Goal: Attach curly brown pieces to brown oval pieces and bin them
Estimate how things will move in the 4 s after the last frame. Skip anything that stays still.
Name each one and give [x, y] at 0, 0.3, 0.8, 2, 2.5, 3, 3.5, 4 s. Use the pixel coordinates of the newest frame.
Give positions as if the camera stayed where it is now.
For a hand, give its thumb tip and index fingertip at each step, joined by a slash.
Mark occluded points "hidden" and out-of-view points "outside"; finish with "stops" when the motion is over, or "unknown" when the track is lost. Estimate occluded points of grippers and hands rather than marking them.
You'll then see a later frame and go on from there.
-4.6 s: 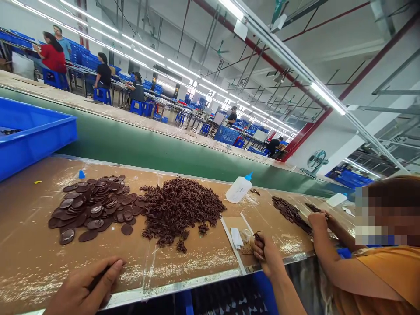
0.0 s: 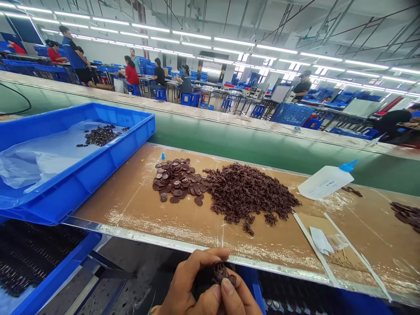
curly brown piece: [220, 271] [222, 270] hidden outside outside hidden hidden hidden
flat brown oval piece: [227, 279] [229, 277] hidden outside outside hidden hidden hidden
left hand: [215, 285]/[216, 262] [216, 287]/[219, 264] [208, 299]/[218, 260] [178, 238]/[179, 227] [179, 238]/[178, 224] [178, 238]/[179, 227] [183, 223]/[184, 225] [200, 206]/[199, 199]

